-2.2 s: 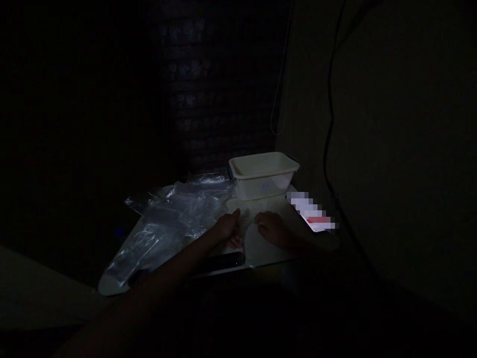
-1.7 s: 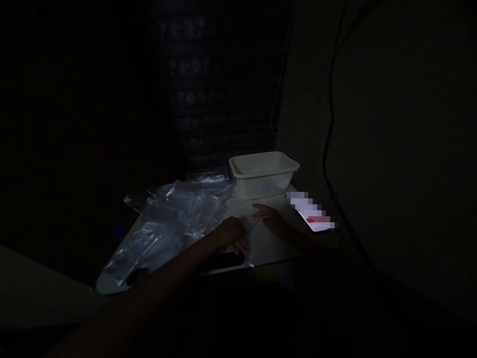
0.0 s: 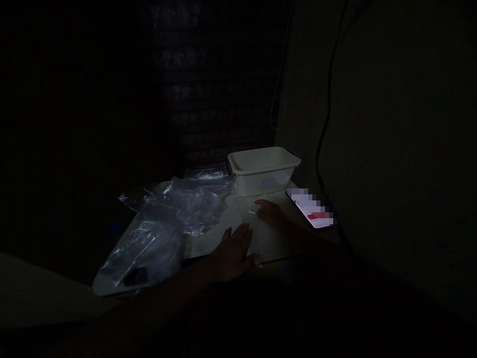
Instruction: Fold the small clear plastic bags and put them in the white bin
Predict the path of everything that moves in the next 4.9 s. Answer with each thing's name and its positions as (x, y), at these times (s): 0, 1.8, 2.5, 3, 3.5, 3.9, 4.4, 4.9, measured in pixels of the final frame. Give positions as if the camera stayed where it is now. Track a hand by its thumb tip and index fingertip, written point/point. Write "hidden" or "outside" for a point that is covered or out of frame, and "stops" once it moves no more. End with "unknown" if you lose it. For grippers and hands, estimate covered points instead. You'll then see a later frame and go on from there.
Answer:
small clear plastic bag: (255, 232) (265, 225) stops
left hand: (258, 259)/(253, 232) (263, 235)/(259, 217) (264, 230)/(260, 215) (266, 230)/(261, 215) (263, 219)/(258, 214) (262, 218)/(258, 212) (268, 217)/(262, 212) (271, 222)/(268, 209)

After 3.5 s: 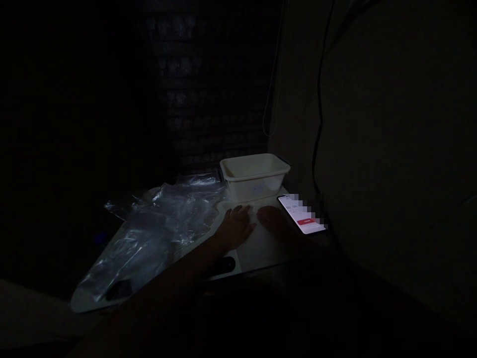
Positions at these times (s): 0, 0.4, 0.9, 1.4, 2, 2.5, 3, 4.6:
left hand: (254, 226)/(250, 220) (253, 225)/(250, 218) (259, 224)/(254, 219) (262, 229)/(259, 215) (261, 231)/(256, 217) (259, 231)/(253, 217) (257, 230)/(253, 216) (248, 244)/(256, 238)
right hand: (260, 218)/(256, 217) (269, 223)/(266, 214) (267, 223)/(264, 220) (268, 224)/(263, 214) (264, 230)/(263, 215) (265, 229)/(264, 214) (265, 229)/(264, 213) (280, 235)/(269, 221)

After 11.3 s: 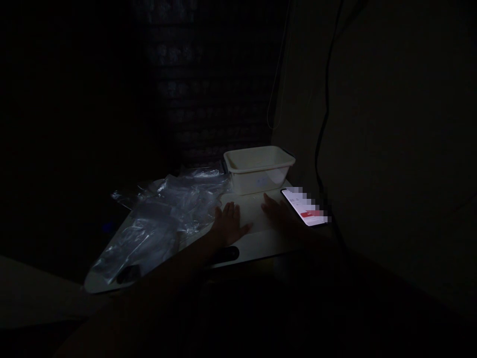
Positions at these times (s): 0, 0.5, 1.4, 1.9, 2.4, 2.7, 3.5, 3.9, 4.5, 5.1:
small clear plastic bag: (251, 215) (259, 212) (262, 202) (245, 211) (248, 216) (247, 218) (251, 219) (253, 215) (253, 218) (244, 217)
left hand: (251, 226)/(238, 207) (259, 227)/(255, 221) (248, 196)/(251, 199) (231, 198)/(236, 204) (237, 212)/(237, 210) (237, 212)/(237, 210) (231, 216)/(235, 210) unknown
right hand: (265, 213)/(258, 207) (269, 207)/(264, 194) unknown

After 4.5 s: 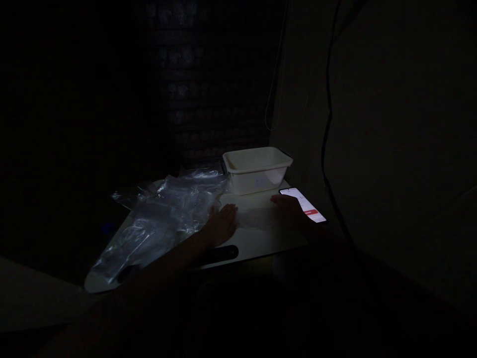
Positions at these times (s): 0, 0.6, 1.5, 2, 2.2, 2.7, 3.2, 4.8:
small clear plastic bag: (252, 218) (243, 217) (236, 220) (239, 219) (241, 218) (244, 216) (246, 217) (245, 206)
right hand: (277, 200)/(270, 201) (251, 215)/(243, 205) (235, 225)/(234, 212) (243, 221)/(242, 210) (247, 220)/(246, 209) (257, 219)/(254, 212) (268, 217)/(264, 211) (253, 206)/(246, 206)

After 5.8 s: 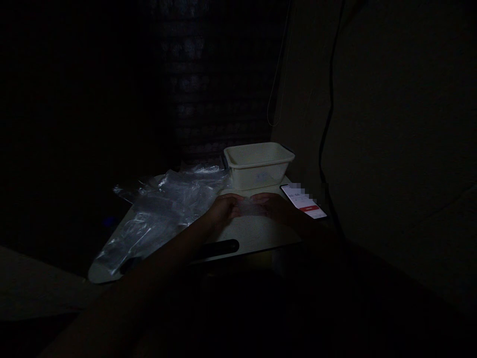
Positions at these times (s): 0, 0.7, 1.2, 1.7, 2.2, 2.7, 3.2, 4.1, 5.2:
left hand: (237, 205)/(242, 200) (248, 219)/(249, 204) (250, 226)/(244, 209) (248, 214)/(246, 202) (247, 220)/(244, 207) (251, 223)/(246, 207) (250, 222)/(245, 207) unknown
right hand: (255, 201)/(251, 203) (248, 207)/(246, 204) (246, 216)/(247, 205) (248, 214)/(244, 203) (249, 218)/(245, 205) (248, 219)/(245, 206) (248, 218)/(245, 205) (247, 222)/(245, 205) (248, 223)/(244, 205)

